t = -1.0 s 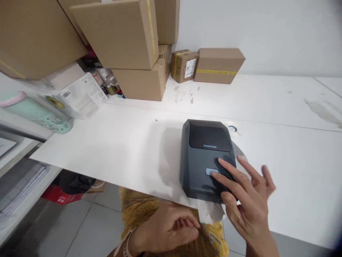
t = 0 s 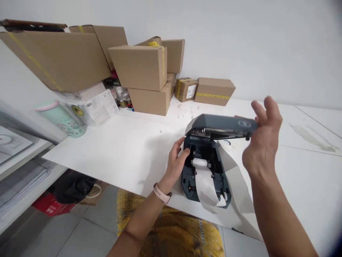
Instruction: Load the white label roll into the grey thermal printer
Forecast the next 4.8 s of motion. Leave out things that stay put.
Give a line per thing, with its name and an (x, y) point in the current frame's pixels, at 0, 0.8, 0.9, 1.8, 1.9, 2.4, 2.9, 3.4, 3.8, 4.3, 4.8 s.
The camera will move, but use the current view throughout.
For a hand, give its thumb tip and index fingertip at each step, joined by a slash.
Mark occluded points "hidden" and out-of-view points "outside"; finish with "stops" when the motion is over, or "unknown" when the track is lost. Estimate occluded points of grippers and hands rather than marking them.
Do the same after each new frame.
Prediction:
grey thermal printer: (207, 163) (204, 152) (205, 152) (207, 151) (207, 151) (207, 150) (206, 150) (203, 145) stops
small white paper roll: (200, 163) (198, 161) (198, 159) (238, 170) (242, 171) stops
large white label roll: (227, 144) (227, 144) (227, 144) (227, 144) (227, 144) (228, 144) (214, 150) (199, 156) (198, 155) (202, 157) (202, 157)
left hand: (188, 148)/(185, 138) (191, 162)/(180, 138) (190, 161)/(178, 137) (189, 159)/(185, 138) (189, 159)/(185, 138) (188, 160)/(185, 138) (188, 160)/(186, 138) (186, 160)/(187, 139) (187, 160)/(188, 141) (187, 162)/(189, 142) (195, 162)/(188, 143)
right hand: (257, 128)/(266, 99) (200, 157)/(195, 158) (199, 159)/(195, 159) unknown

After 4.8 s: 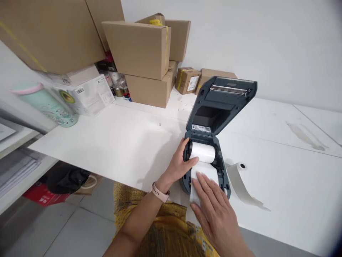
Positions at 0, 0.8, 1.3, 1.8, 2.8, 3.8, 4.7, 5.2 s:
grey thermal printer: (206, 141) (212, 148) (215, 162) (213, 162) (211, 162) (211, 166) stops
left hand: (196, 158)/(189, 138) (202, 191)/(175, 157) (202, 206)/(171, 160) (202, 176)/(183, 150) (202, 177)/(184, 152) unknown

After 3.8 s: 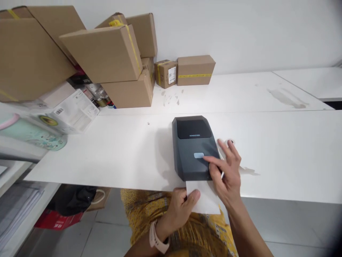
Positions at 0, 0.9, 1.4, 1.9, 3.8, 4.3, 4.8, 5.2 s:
grey thermal printer: (196, 148) (196, 146) (198, 148) (198, 138) (194, 131) stops
small white paper roll: (231, 143) (231, 143) (231, 143) (231, 143) (231, 143) (231, 143) (293, 130) (190, 142)
large white label roll: (191, 139) (191, 139) (191, 139) (191, 139) hidden (214, 122) stops
right hand: (210, 163)/(209, 151) (204, 158)/(199, 156) (217, 171)/(220, 151) (226, 119)/(229, 93) unknown

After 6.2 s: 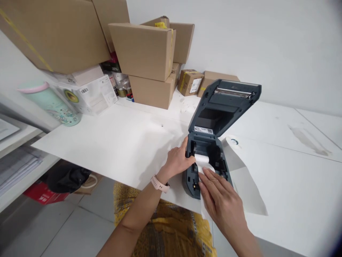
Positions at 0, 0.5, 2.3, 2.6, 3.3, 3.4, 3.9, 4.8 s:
grey thermal printer: (209, 144) (208, 143) (213, 147) (219, 150) (216, 165) stops
left hand: (191, 157)/(187, 136) (192, 156)/(187, 136) (205, 193)/(186, 157) (205, 196)/(182, 160) (206, 199)/(181, 161) (205, 192)/(183, 159) (206, 186)/(188, 157) (215, 203)/(217, 228)
right hand: (201, 184)/(199, 174) (199, 187)/(196, 178) (273, 120)/(266, 106) (290, 94)/(257, 89) (233, 198)/(225, 190) (232, 190)/(227, 185) (227, 186)/(231, 167) (230, 188)/(223, 178)

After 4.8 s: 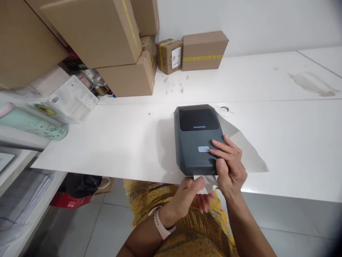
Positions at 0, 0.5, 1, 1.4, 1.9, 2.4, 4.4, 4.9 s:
grey thermal printer: (200, 140) (200, 139) (199, 138) (199, 135) (201, 139) (195, 131) (197, 123) (196, 123)
small white paper roll: (192, 138) (192, 138) (192, 138) (192, 138) (192, 138) (192, 138) hidden (243, 129)
left hand: (204, 177)/(213, 197) (212, 175)/(214, 206) (183, 175)/(179, 163) (196, 162)/(179, 136) (198, 174)/(173, 141) (179, 125)/(169, 109) (179, 136)/(179, 119) unknown
right hand: (218, 159)/(209, 151) (217, 159)/(209, 151) (218, 159)/(205, 147) (207, 157)/(201, 153) (226, 167)/(220, 144) (251, 75)/(248, 30) unknown

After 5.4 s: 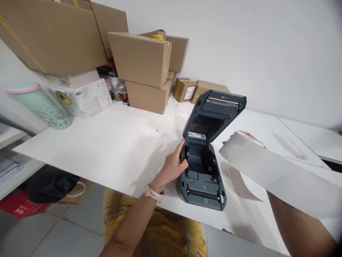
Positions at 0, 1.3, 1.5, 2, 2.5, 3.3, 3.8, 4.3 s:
grey thermal printer: (203, 153) (201, 150) (202, 150) (203, 150) (203, 150) (207, 152) (224, 163) (213, 172)
large white label roll: (236, 146) (198, 158) (198, 160) (198, 160) (198, 160) (198, 160) (198, 160) hidden
left hand: (186, 161)/(185, 140) (185, 161)/(184, 140) (185, 160)/(187, 143) (185, 160)/(187, 145) (186, 161)/(185, 148) (234, 89)/(222, 96) (244, 128)/(234, 109) (200, 211)/(211, 194)
right hand: (233, 154)/(230, 135) (199, 173)/(192, 158) (198, 199)/(192, 181) (192, 203)/(191, 186) (190, 209)/(191, 192) (192, 212)/(196, 194) (199, 211)/(201, 198) outside/(221, 249)

